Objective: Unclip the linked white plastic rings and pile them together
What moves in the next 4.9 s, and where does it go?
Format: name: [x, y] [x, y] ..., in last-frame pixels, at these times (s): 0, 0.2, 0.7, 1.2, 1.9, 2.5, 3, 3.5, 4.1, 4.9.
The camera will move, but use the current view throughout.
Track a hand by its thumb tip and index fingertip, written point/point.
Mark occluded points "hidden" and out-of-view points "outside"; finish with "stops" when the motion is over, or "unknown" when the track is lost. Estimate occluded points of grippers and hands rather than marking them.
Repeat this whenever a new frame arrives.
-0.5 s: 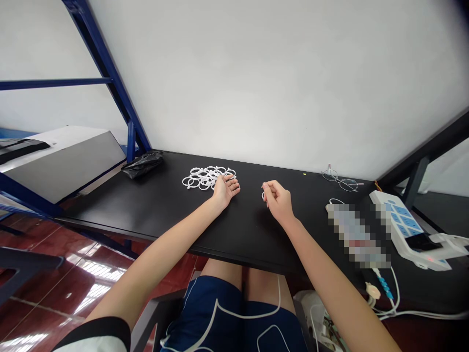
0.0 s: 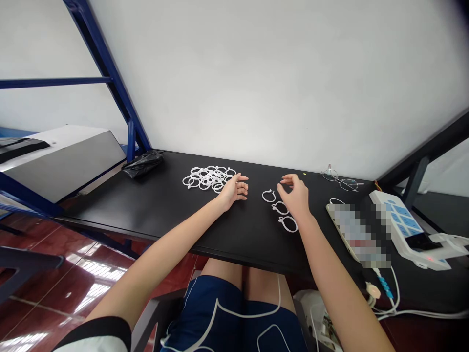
white plastic ring: [269, 197] [268, 197] [264, 198] [275, 180] [259, 193] [255, 192] [255, 187] [251, 188] stops
left hand: [240, 174]/[247, 179] [251, 179]/[254, 185] [258, 184]/[258, 191] [260, 187]/[258, 192] [260, 187]/[256, 191] [258, 192]/[253, 186] [255, 180]/[251, 190] [256, 181]/[247, 192] [252, 177]/[245, 189] [252, 181]/[251, 190]
right hand: [279, 184]/[281, 180] [271, 194]/[270, 190] [268, 195]/[265, 192] [279, 177]/[282, 174] [262, 187]/[267, 184] [261, 190]/[262, 187] [262, 185]/[263, 185] [269, 192]/[265, 183] [255, 194]/[255, 191] [253, 194]/[252, 195]

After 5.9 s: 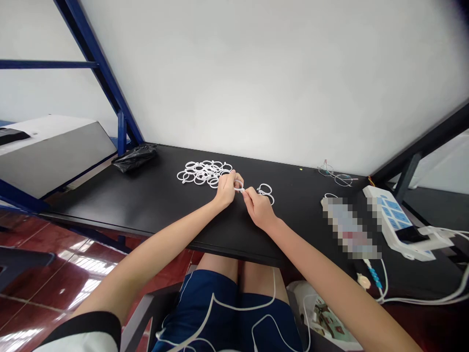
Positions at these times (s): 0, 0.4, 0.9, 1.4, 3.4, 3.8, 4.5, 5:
left hand: [236, 168]/[242, 187] [238, 170]/[242, 189] [231, 161]/[241, 185] [240, 161]/[247, 187] [228, 161]/[230, 163] [246, 169]/[247, 176] stops
right hand: [244, 193]/[245, 202] [244, 194]/[245, 202] [247, 193]/[251, 193] [249, 190]/[251, 190] [280, 174]/[278, 178] [278, 176]/[277, 176] [274, 185]/[274, 182] [275, 182]/[273, 186]

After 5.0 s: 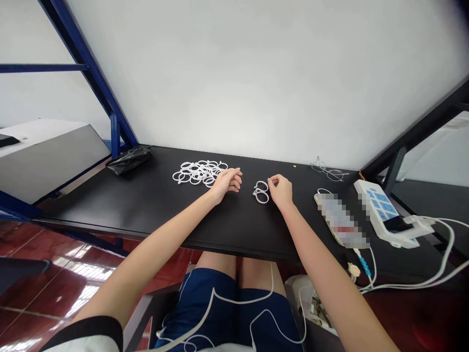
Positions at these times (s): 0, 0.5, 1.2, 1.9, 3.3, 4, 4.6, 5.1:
white plastic ring: [262, 186] [263, 183] [254, 181] [243, 180] [242, 182] [241, 180] [226, 173] [226, 176]
left hand: [241, 167]/[241, 176] [241, 168]/[241, 176] [257, 189]/[256, 174] [248, 186]/[249, 174] [248, 188]/[247, 179] [245, 185]/[244, 173] [230, 176]/[230, 168] [230, 178]/[226, 173]
right hand: [270, 180]/[268, 183] [267, 181]/[267, 184] [251, 179]/[252, 184] [252, 182]/[250, 182] [253, 184]/[250, 186] [253, 184]/[254, 185] [247, 196]/[249, 192] [252, 193]/[249, 192]

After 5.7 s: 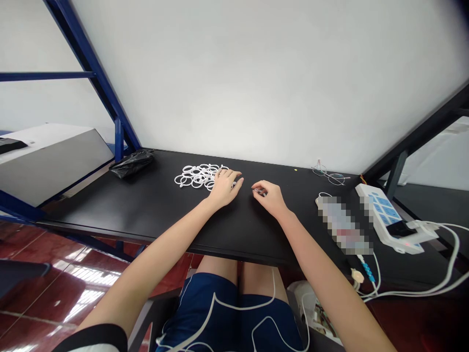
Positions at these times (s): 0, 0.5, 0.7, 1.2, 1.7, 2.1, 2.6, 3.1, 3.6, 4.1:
white plastic ring: [260, 191] [249, 190] [248, 190] [251, 185] [247, 178] [248, 179] [248, 182] [242, 186] [243, 181] [240, 187]
left hand: [241, 179]/[242, 176] [256, 199]/[254, 188] [256, 199]/[253, 188] [256, 190]/[255, 183] [249, 181]/[249, 175] [249, 181]/[250, 177] [246, 175]/[249, 188] [241, 180]/[244, 189] [247, 182]/[247, 193] [238, 173]/[243, 190]
right hand: [256, 191]/[252, 190] [255, 183]/[253, 183] [253, 183]/[253, 183] [258, 179]/[260, 180] [254, 182]/[253, 181] [255, 180]/[255, 181] [253, 182]/[254, 186] [244, 190]/[250, 200] [241, 193]/[246, 199] [239, 197]/[246, 204]

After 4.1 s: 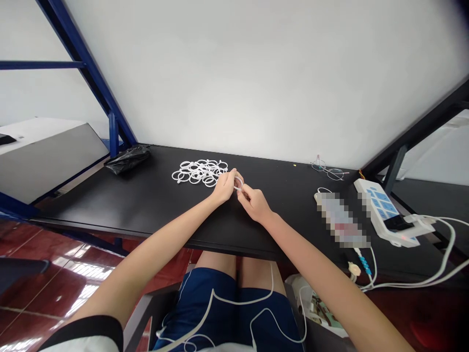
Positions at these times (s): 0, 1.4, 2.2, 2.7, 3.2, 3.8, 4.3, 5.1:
white plastic ring: [238, 183] [236, 184] [238, 187] [239, 185] [253, 180] [236, 170] hidden hidden
pile of white plastic rings: [200, 172] [200, 172] [200, 172] [200, 172] [200, 172] [200, 172] [212, 169] [253, 186]
left hand: [236, 168]/[242, 185] [233, 174]/[238, 186] [235, 176]/[240, 186] [234, 173]/[240, 183] [228, 161]/[232, 158] [187, 158]/[190, 157] [214, 180]/[216, 164] [221, 162]/[220, 155]
right hand: [238, 192]/[244, 200] [240, 187]/[245, 199] [243, 184]/[247, 195] [237, 188]/[237, 184] [249, 181]/[250, 191] [234, 169]/[236, 166] [211, 180]/[215, 166] [264, 178]/[263, 171]

